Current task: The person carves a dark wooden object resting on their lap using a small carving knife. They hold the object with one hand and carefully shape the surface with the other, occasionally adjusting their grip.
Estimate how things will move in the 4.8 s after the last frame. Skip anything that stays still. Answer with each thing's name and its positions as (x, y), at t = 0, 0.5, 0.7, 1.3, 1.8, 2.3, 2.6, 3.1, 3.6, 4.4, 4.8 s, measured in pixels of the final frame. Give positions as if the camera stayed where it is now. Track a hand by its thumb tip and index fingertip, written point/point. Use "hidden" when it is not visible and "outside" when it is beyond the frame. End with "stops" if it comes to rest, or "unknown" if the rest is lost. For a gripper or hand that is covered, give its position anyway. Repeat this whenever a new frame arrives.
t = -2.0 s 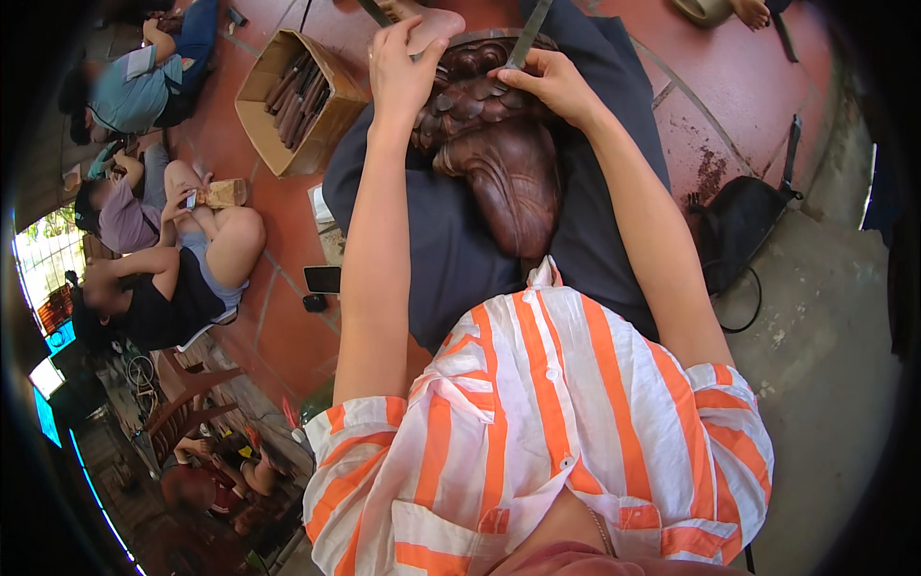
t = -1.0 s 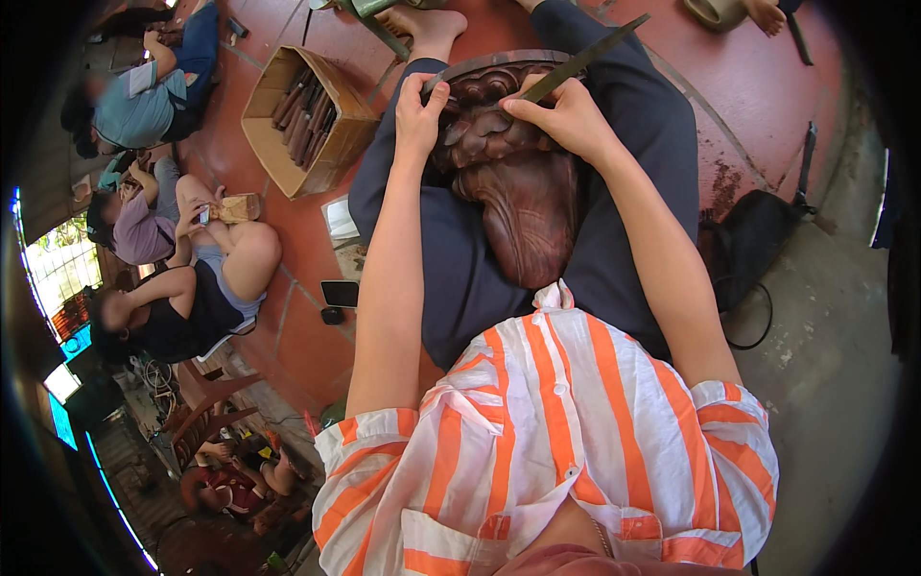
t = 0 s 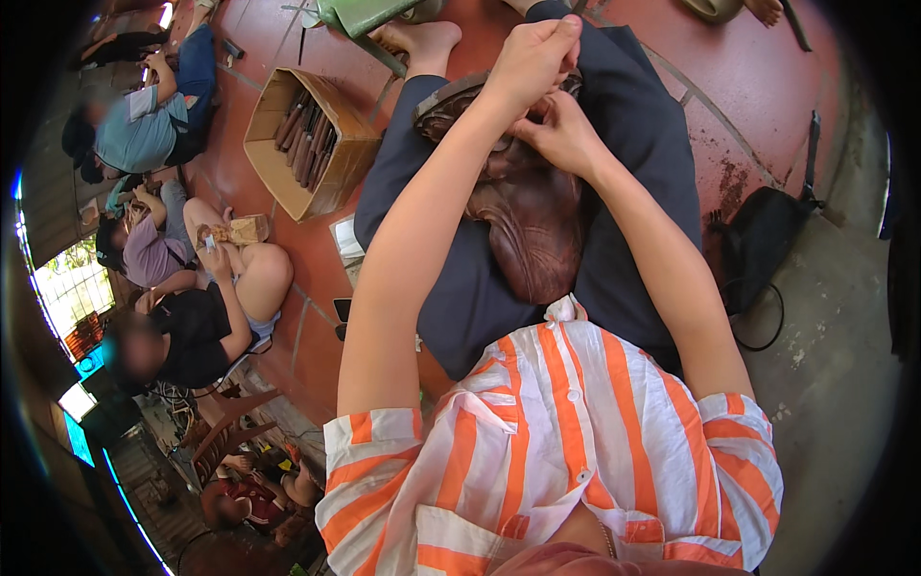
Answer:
flat metal carving knife: (566, 43) (578, 50) (579, 37) (577, 30) (582, 41) (565, 60) (571, 52) (565, 41) (576, 44) (556, 36) (552, 30)
left hand: (577, 20)/(571, 58) (597, 28)/(593, 52) (584, 19)/(576, 44) (583, 22)/(577, 51) (587, 18)/(578, 48) (581, 26)/(568, 58) (577, 24)/(564, 54) (567, 17)/(554, 50) (573, 19)/(559, 50) (563, 12)/(557, 40) (563, 6)/(558, 44)
right hand: (499, 122)/(509, 119) (528, 121)/(525, 100) (534, 113)/(529, 95) (536, 113)/(526, 100) (526, 113)/(519, 101) (522, 124)/(515, 111) (521, 121)/(511, 109) (521, 119)/(523, 100) (518, 119)/(515, 103) (509, 112)/(506, 92) (504, 111)/(503, 107)

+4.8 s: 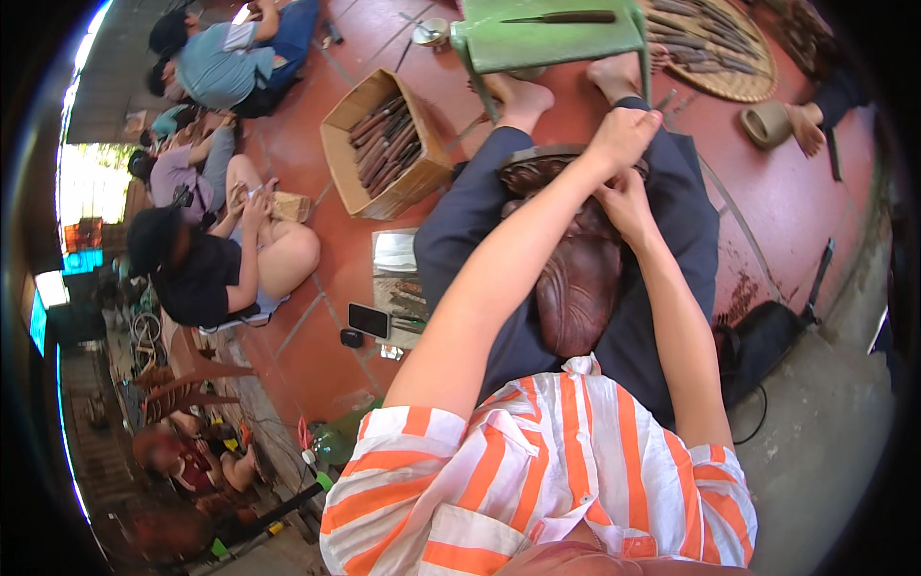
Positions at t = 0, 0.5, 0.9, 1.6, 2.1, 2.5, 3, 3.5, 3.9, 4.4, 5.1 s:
flat metal carving knife: (642, 130) (630, 152) (641, 147) (644, 144) (658, 143) (646, 148) (636, 143) (646, 142) (659, 127) (598, 127) (609, 136)
left hand: (658, 114)/(643, 143) (656, 126)/(640, 155) (664, 134)/(643, 161) (662, 135)/(643, 160) (670, 135)/(648, 159) (663, 132)/(643, 156) (658, 129)/(641, 154) (663, 131)/(643, 153) (677, 122)/(664, 143) (613, 143)/(608, 127) (616, 147)/(606, 132)
right hand: (582, 184)/(580, 180) (573, 198)/(573, 196) (581, 203)/(580, 198) (580, 202)/(579, 194) (587, 191)/(584, 185) (581, 196)/(578, 188) (575, 199)/(574, 196) (578, 195)/(579, 194) (596, 182)/(599, 185) (583, 190)/(587, 189) (581, 191)/(593, 197)

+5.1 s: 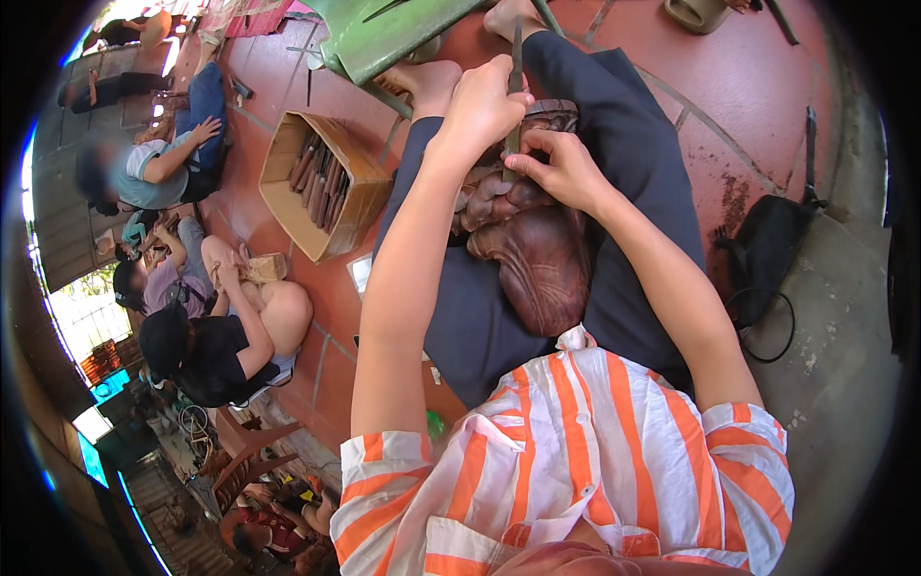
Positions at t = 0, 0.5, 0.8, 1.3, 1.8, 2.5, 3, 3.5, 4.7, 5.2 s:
flat metal carving knife: (515, 89) (537, 81) (541, 85) (548, 83) (535, 96) (517, 85) (496, 82) (494, 81) (494, 91) (466, 100)
left hand: (527, 98)/(510, 86) (541, 100)/(529, 86) (545, 99)/(532, 84) (549, 101)/(537, 86) (542, 106)/(530, 92) (527, 96)/(518, 86) (513, 91)/(502, 85) (510, 93)/(501, 86) (515, 110)/(505, 92) (490, 112)/(466, 95)
right hand: (508, 160)/(526, 159) (511, 158)/(526, 159) (513, 158)/(529, 158) (515, 156)/(533, 158) (513, 163)/(529, 163) (509, 159)/(525, 160) (503, 159)/(518, 155) (504, 159)/(521, 153) (534, 161)/(539, 151) (525, 155)/(532, 149)

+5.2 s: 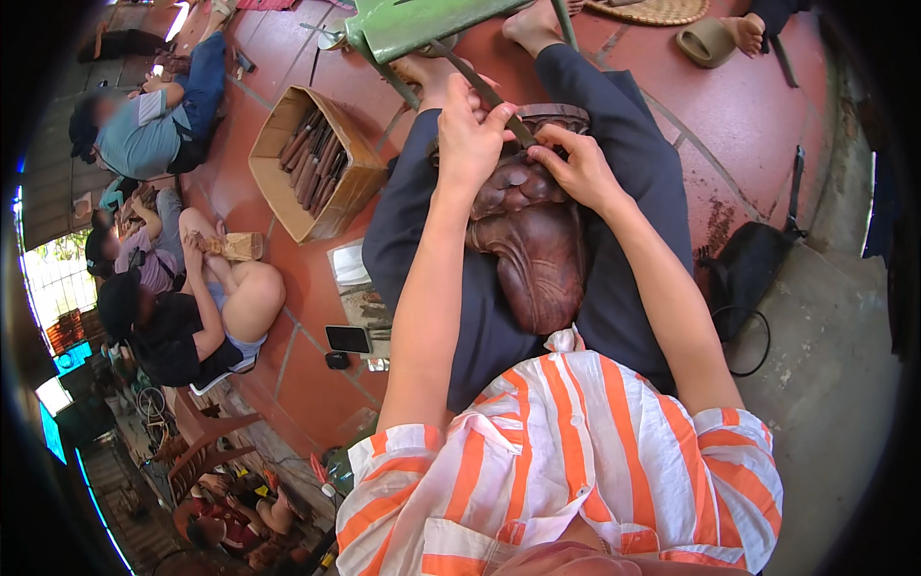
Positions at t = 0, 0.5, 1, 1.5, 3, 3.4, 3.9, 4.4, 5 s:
flat metal carving knife: (486, 92) (473, 99) (477, 108) (476, 112) (528, 85) (530, 83) (527, 89) (514, 84) (502, 90)
left hand: (509, 106)/(489, 87) (497, 109)/(476, 93) (496, 112)/(475, 99) (494, 113)/(473, 104) (521, 51)/(522, 43) (523, 52)/(523, 42) (519, 50)/(517, 43) (497, 53)/(496, 46) (490, 57)/(487, 52)
right hand: (534, 154)/(540, 150) (532, 157)/(537, 155) (534, 156)/(538, 153) (534, 157)/(540, 158) (546, 161)/(559, 160) stops

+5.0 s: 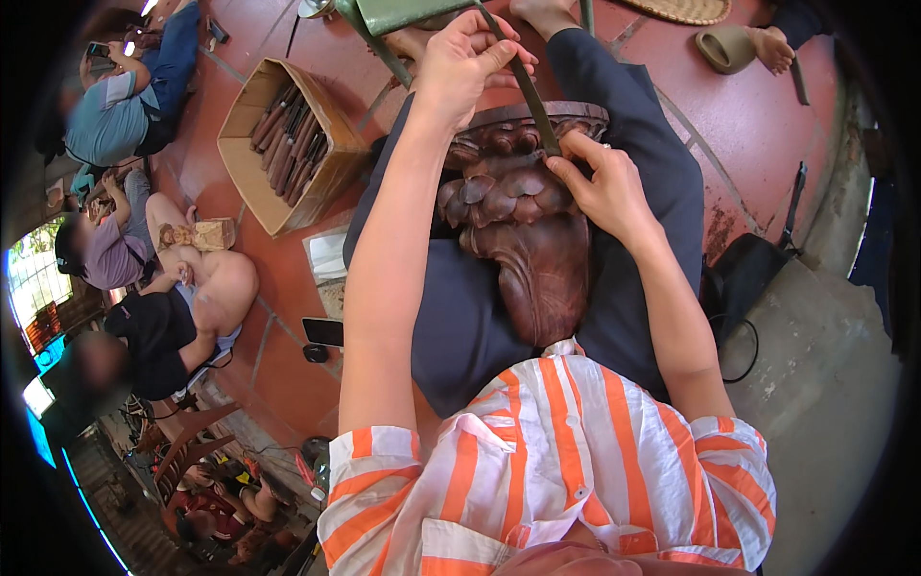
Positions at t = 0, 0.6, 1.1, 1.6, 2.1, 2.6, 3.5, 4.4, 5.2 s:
flat metal carving knife: (522, 79) (543, 69) (718, 87) (587, 77) (581, 68) (630, 78) (613, 82) stops
left hand: (514, 40)/(510, 33) (543, 35)/(539, 24) (374, 148)/(371, 137) (407, 163)/(403, 153) (412, 158)/(407, 148) (435, 130)/(433, 121) (437, 139)/(437, 133) (445, 138)/(434, 125) (459, 123)/(436, 114)
right hand: (554, 159)/(571, 161) (561, 148)/(575, 150) (680, 112)/(671, 107) (571, 163)/(567, 148) (571, 145)/(571, 141) (601, 120)/(588, 121) (594, 125)/(589, 133) (597, 116)/(591, 124) (599, 110)/(592, 116)

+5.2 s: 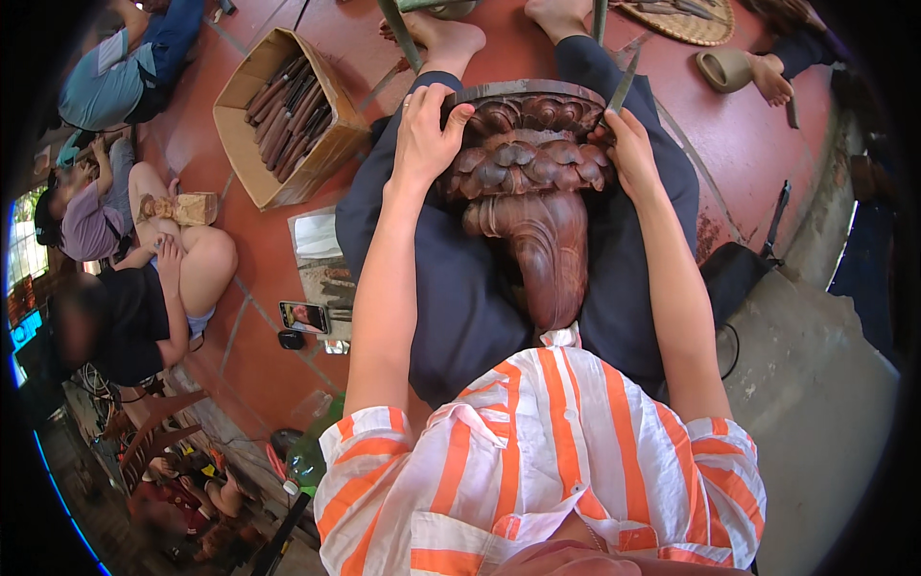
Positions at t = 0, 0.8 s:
flat metal carving knife: (622, 89) (561, 43)
right hand: (606, 111)/(598, 115) (556, 111)/(546, 110)

